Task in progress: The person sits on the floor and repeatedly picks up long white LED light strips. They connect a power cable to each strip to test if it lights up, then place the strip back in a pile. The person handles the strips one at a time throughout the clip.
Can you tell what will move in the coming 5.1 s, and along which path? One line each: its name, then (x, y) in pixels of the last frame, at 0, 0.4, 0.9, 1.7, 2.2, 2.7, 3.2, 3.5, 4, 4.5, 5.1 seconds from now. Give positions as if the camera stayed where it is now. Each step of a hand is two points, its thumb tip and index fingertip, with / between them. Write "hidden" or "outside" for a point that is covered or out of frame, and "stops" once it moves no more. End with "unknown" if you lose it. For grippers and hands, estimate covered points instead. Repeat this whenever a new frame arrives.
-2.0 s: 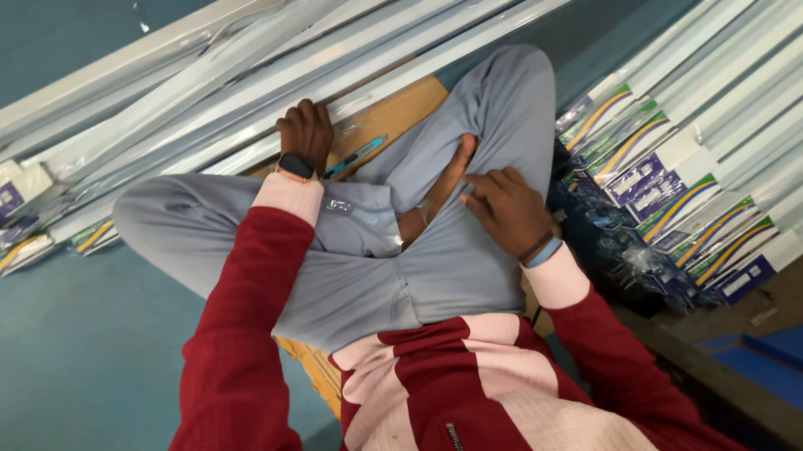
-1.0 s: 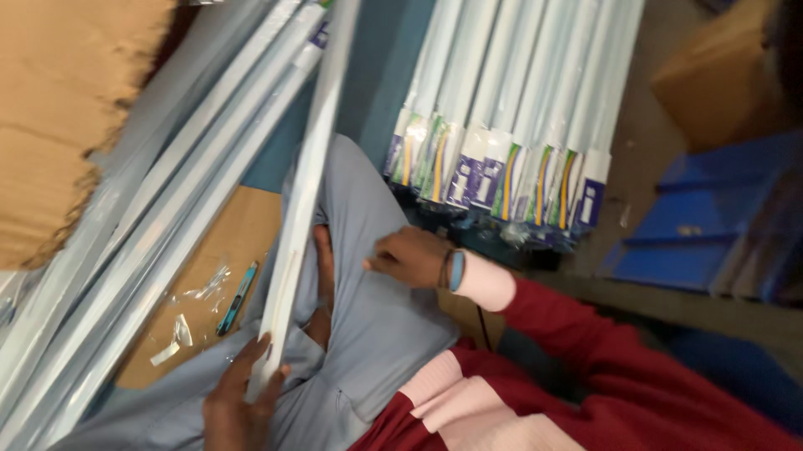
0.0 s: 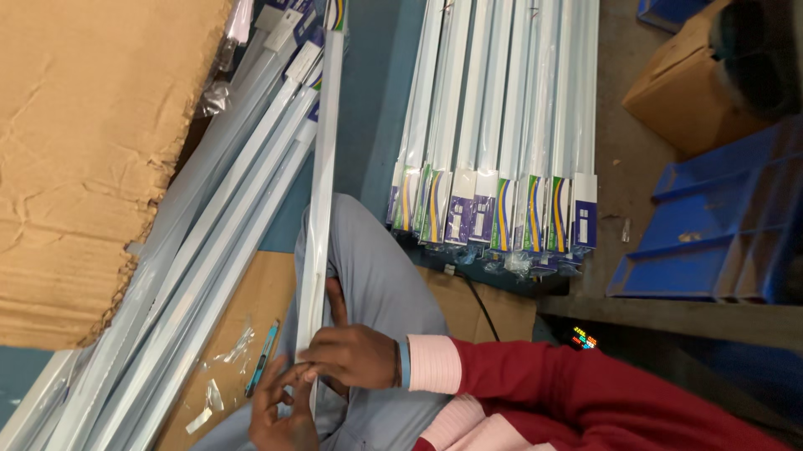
long white LED tube light in plastic sleeve: (314, 269) (317, 269) (321, 278) (314, 301) (309, 312) (308, 323) stops
black power cable with white connector: (479, 302) (479, 302) (479, 302) (478, 283) (405, 314) (368, 338) stops
left hand: (313, 371)/(285, 361) (320, 371)/(310, 360) (328, 366)/(318, 359) (332, 363)/(325, 357) (328, 359)/(318, 353) stops
right hand: (313, 378)/(301, 357) (318, 373)/(322, 360) (331, 360)/(335, 352) (477, 291)/(492, 287) (422, 312)/(426, 304) (385, 325)/(387, 318) stops

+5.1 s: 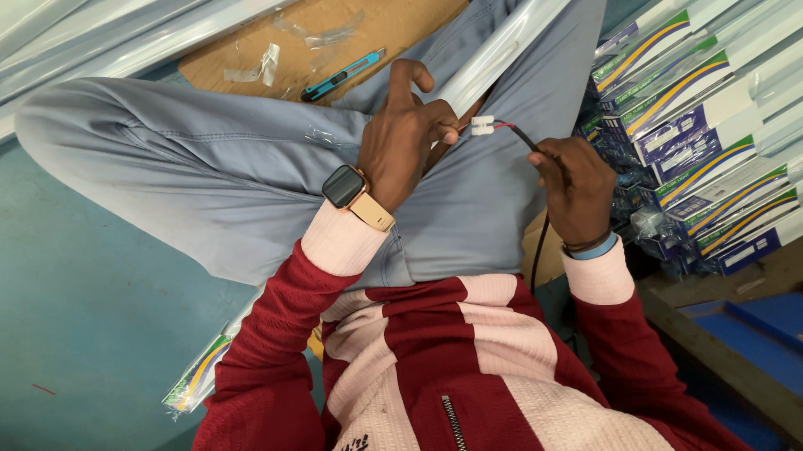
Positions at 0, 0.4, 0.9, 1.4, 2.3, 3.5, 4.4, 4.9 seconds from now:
right hand: (531, 151)/(540, 149) (531, 150)/(540, 147) (547, 135)/(552, 134) (535, 149)/(545, 146) (530, 160)/(539, 159) (531, 162)/(537, 159) (546, 138)/(551, 131) (552, 135)/(551, 129)

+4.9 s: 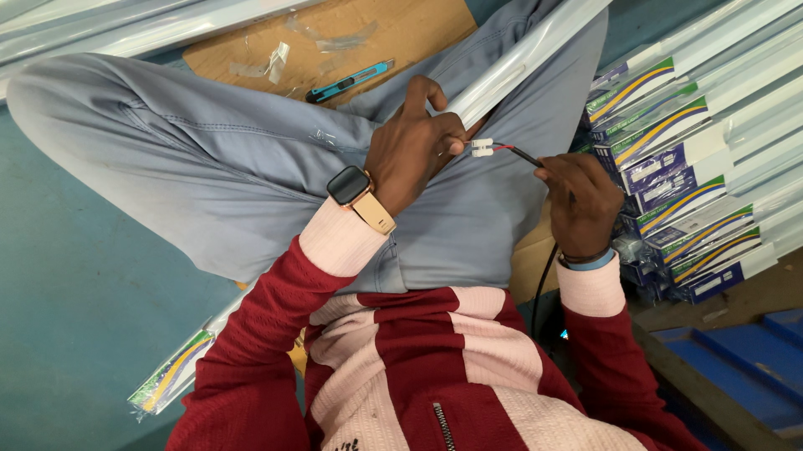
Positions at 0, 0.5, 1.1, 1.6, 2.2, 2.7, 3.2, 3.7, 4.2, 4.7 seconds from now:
black power cable with white connector: (537, 163) (540, 159) (539, 162) (536, 163) (556, 159) (560, 172) (552, 166) (548, 162) stops
left hand: (467, 142)/(455, 141) (467, 142)/(456, 141) (464, 146)/(458, 141) (462, 146)/(458, 141) (466, 147)/(463, 138) (474, 136)/(465, 127) (465, 143)/(460, 138) stops
right hand: (546, 163)/(546, 158) (550, 160)/(549, 155) (546, 162)/(548, 156) (542, 162)/(547, 159) (556, 166)/(560, 164) (556, 182)/(560, 176) (548, 167)/(556, 163) (545, 163)/(552, 159) (541, 161)/(546, 157) (543, 161)/(545, 157)

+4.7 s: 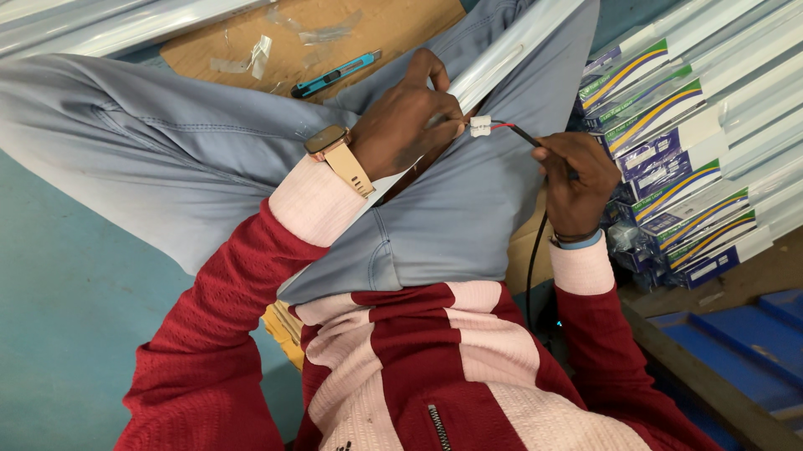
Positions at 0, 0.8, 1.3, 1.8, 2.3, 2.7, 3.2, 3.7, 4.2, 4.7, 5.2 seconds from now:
long white LED tube light in plastic sleeve: (473, 81) (469, 98) (461, 123) (449, 118) (474, 98) (502, 63) (751, 45) outside outside outside (763, 12)
black power cable with white connector: (537, 144) (532, 159) (502, 170) (484, 165) (529, 183) (544, 223) (521, 229) stops
left hand: (459, 132)/(458, 124) (463, 150)/(463, 138) (460, 155)/(455, 145) (442, 156)/(429, 145) (439, 157)/(450, 137) (435, 171)/(431, 116) (517, 184)/(562, 61) (575, 120)/(582, 93) (615, 83)/(623, 61) (607, 112)/(626, 64) (587, 111)/(613, 68)
right hand: (539, 144)/(541, 140) (529, 157)/(535, 150) (528, 177)/(536, 169) (524, 179)/(529, 173) (561, 192)/(563, 189) (555, 215)/(560, 211) (659, 71)/(641, 59) outside outside (764, 4)/outside (758, 2)/outside

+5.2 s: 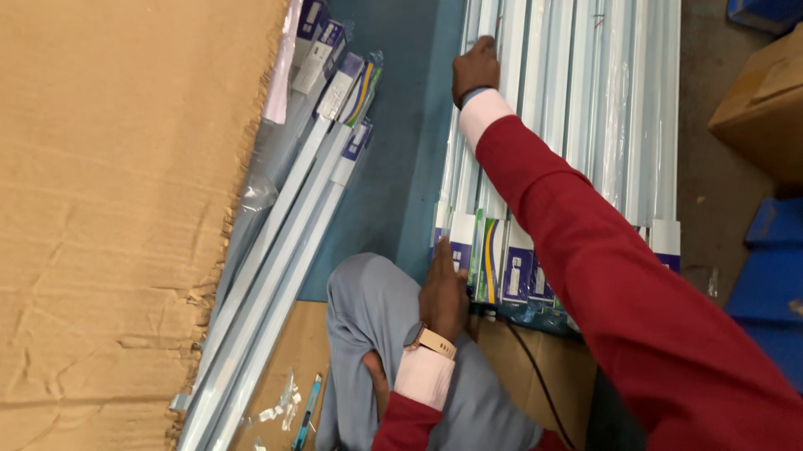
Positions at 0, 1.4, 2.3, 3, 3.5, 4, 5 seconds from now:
left hand: (463, 272)/(442, 240) outside outside outside outside outside outside
right hand: (469, 82)/(479, 59) (389, 380)/(380, 396) outside/(406, 431) outside/(376, 440) outside outside outside

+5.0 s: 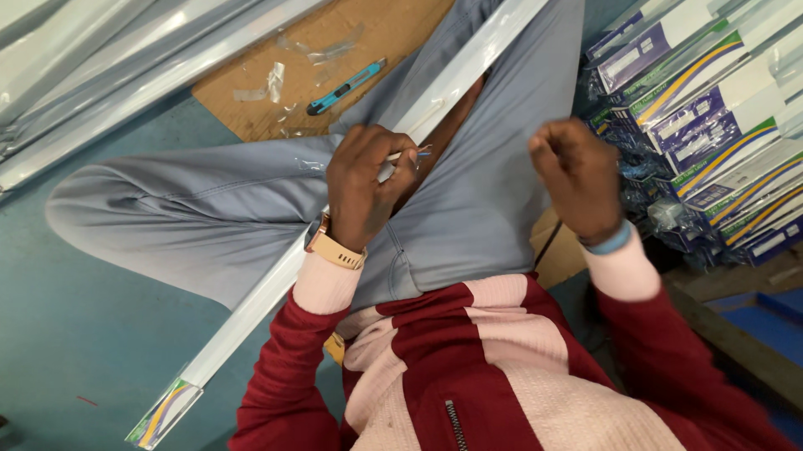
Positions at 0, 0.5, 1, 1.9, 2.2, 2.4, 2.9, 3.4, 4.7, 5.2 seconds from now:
long white LED tube light in plastic sleeve: (433, 105) (440, 112) (432, 121) (433, 122) (436, 116) (441, 118) (437, 99) stops
black power cable with white connector: (550, 241) (580, 186) (524, 154) (495, 166) (506, 172) (520, 170) (542, 161) (531, 157) (521, 158) (523, 156)
left hand: (411, 156)/(406, 152) (413, 148)/(410, 146) (420, 165)/(413, 162) (425, 165)/(415, 164) (425, 161)/(420, 156) (426, 162)/(425, 157) (420, 154)/(410, 155) (411, 163)/(414, 162) (415, 156)/(407, 161) (415, 154)/(411, 157)
right hand: (530, 143)/(531, 145) (571, 195)/(581, 196) (528, 163)/(536, 153) (499, 176)/(505, 167) (501, 177)/(509, 166) (510, 178)/(519, 167) (523, 172)/(532, 159) (516, 171)/(529, 156) (506, 172)/(520, 160) (508, 169)/(522, 157)

